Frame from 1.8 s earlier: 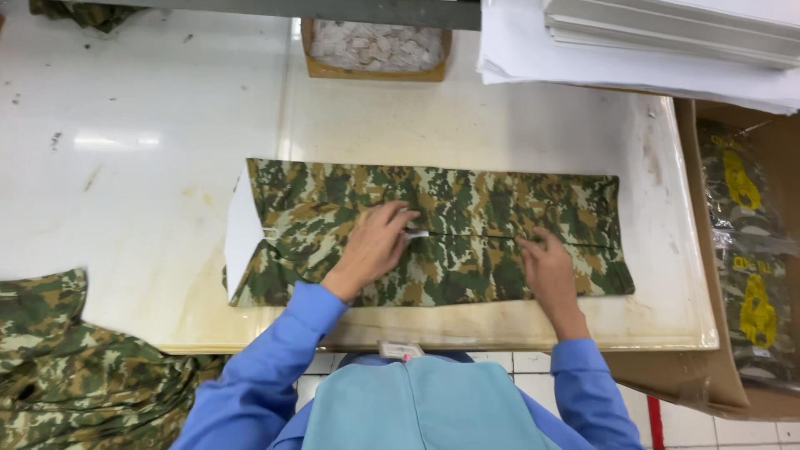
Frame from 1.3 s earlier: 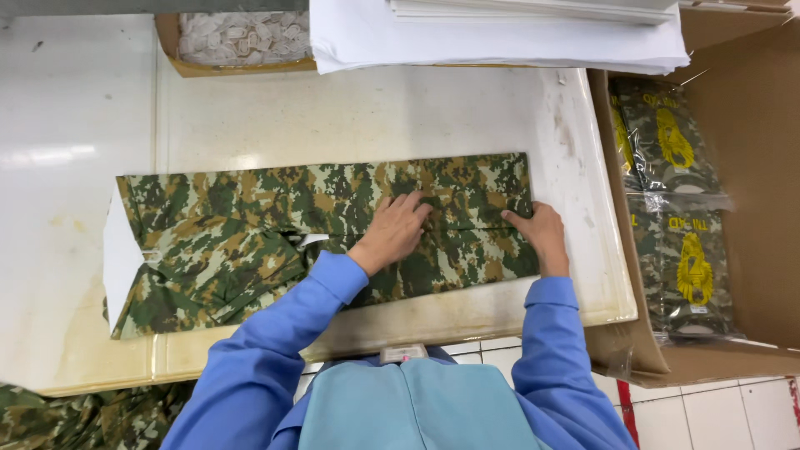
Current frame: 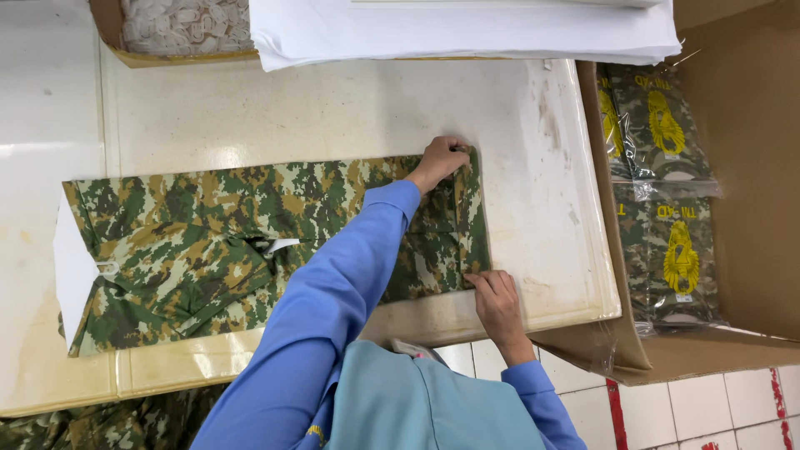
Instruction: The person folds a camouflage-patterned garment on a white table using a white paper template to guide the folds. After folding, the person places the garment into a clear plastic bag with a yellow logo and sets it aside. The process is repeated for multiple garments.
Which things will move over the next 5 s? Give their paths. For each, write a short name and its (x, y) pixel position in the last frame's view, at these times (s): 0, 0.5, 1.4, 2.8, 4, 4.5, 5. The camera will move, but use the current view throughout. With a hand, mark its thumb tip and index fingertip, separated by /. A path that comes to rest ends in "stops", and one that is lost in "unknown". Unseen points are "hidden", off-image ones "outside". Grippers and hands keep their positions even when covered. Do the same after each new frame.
camouflage T-shirt folded around white card: (275, 247) (281, 241) (114, 286) (208, 266) outside (176, 207) (202, 229)
left hand: (467, 171)/(473, 160) (501, 297)/(507, 285) (34, 363)/(17, 350) (169, 216)/(186, 215) outside (167, 357)/(162, 329) (226, 347)/(231, 335)
right hand: (484, 290)/(467, 281) (494, 196)/(465, 191) (38, 225)/(53, 214) (235, 218)/(245, 222) (125, 165)/(141, 148) (310, 314)/(285, 312) (212, 219)/(200, 188)

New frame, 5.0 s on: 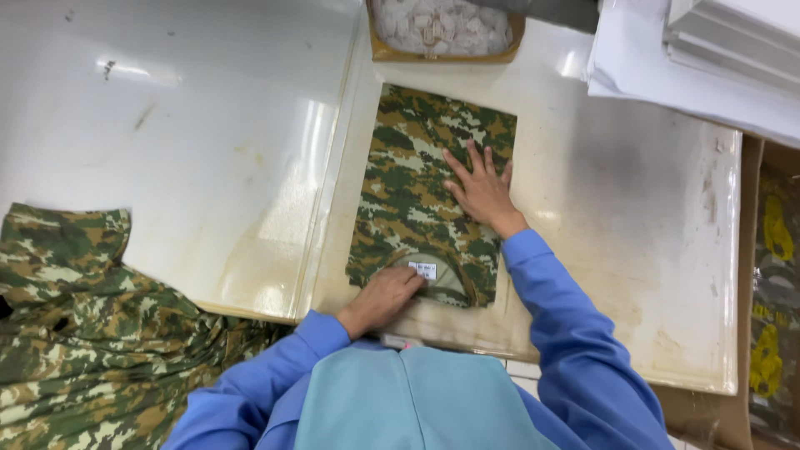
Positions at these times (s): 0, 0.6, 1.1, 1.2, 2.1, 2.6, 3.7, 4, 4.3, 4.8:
camouflage T-shirt folded around white card: (431, 194) (437, 213) stops
clear plastic bag with yellow logo: hidden outside outside outside outside outside (720, 247) (766, 356) (635, 297) (350, 244)
left hand: (415, 301)/(420, 292) (401, 276)/(408, 264) (404, 270)/(412, 259) (404, 271)/(412, 259) outside outside outside outside outside (313, 156)/(301, 125)
right hand: (448, 188)/(445, 159) outside outside outside outside outside unknown

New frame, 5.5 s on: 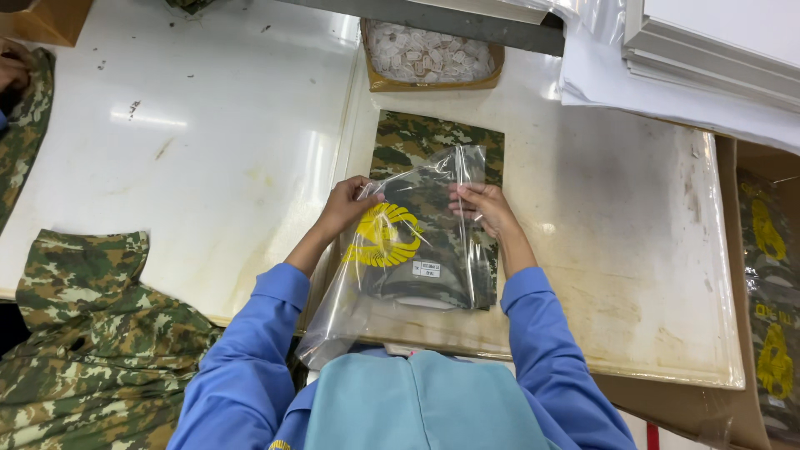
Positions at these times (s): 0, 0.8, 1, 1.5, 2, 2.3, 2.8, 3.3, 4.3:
clear plastic bag with yellow logo: (394, 244) (442, 157) (440, 144) (472, 167) (448, 117) (463, 156) (443, 164) (437, 185) (468, 79)
left hand: (388, 203)/(384, 194) (474, 129)/(476, 130) (509, 122)/(477, 132) (435, 105)/(449, 97) (430, 17)/(460, 8) (461, 123)/(486, 107) (373, 222)/(369, 200) (364, 248)/(367, 241) (399, 128)/(408, 104)
right hand: (458, 194)/(455, 191) (463, 131)/(491, 141) (465, 135)/(515, 130) (570, 85)/(622, 93) (499, 211)/(552, 77) (549, 127)/(547, 108) (503, 250)/(503, 218) (511, 275)/(509, 256) (504, 166)/(503, 161)

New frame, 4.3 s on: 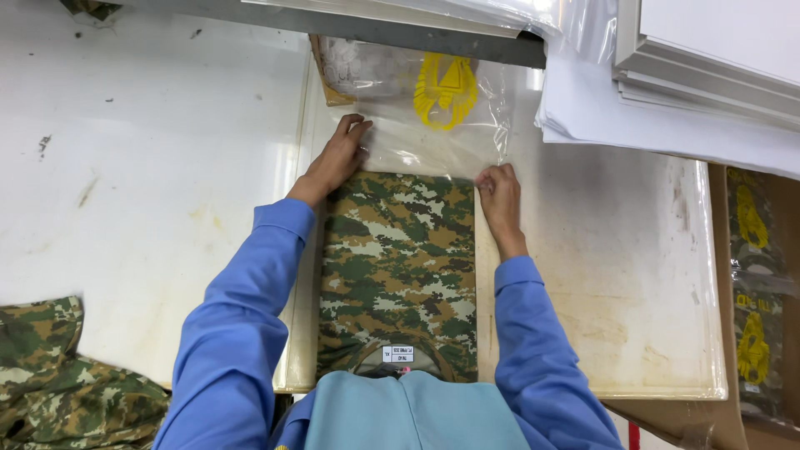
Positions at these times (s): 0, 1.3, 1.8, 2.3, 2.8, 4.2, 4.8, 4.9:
camouflage T-shirt folded around white card: (399, 275) (399, 275) (384, 276) (374, 276) (391, 280) (412, 280) (421, 305) (427, 307)
clear plastic bag with yellow logo: (438, 100) (447, 128) (439, 133) (438, 130) (438, 129) (414, 193) (418, 294) (423, 294)
left hand: (362, 159)/(370, 131) (356, 173)/(371, 129) (330, 205)/(317, 202) (325, 197)/(319, 186) (354, 197)/(357, 187) (353, 270)/(349, 271) (355, 418)/(354, 417) (362, 418)/(363, 411)
right hand: (483, 194)/(481, 190) (477, 235)/(476, 236) (372, 197)/(368, 178) (348, 171)/(352, 169) (350, 176)/(350, 179) (479, 269)/(479, 265) (501, 400)/(506, 404) (506, 399)/(511, 400)

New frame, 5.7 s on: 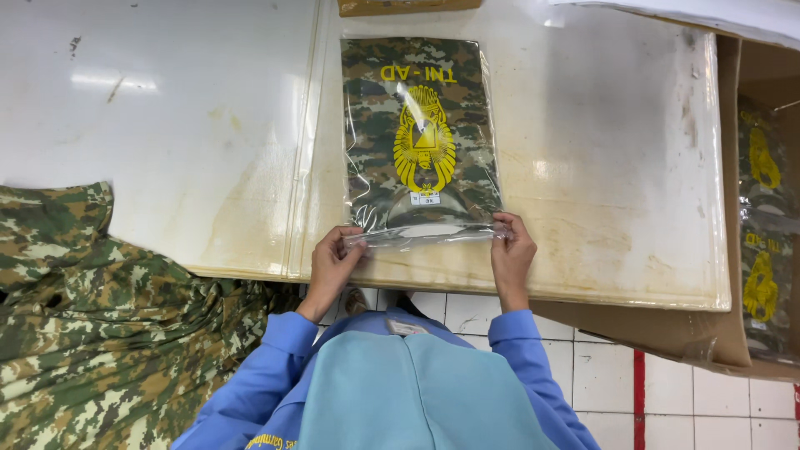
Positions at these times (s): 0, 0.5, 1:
clear plastic bag with yellow logo: (421, 140) (426, 152) (437, 164)
right hand: (500, 244)/(495, 224) (508, 258)/(510, 241) (545, 300)/(557, 287)

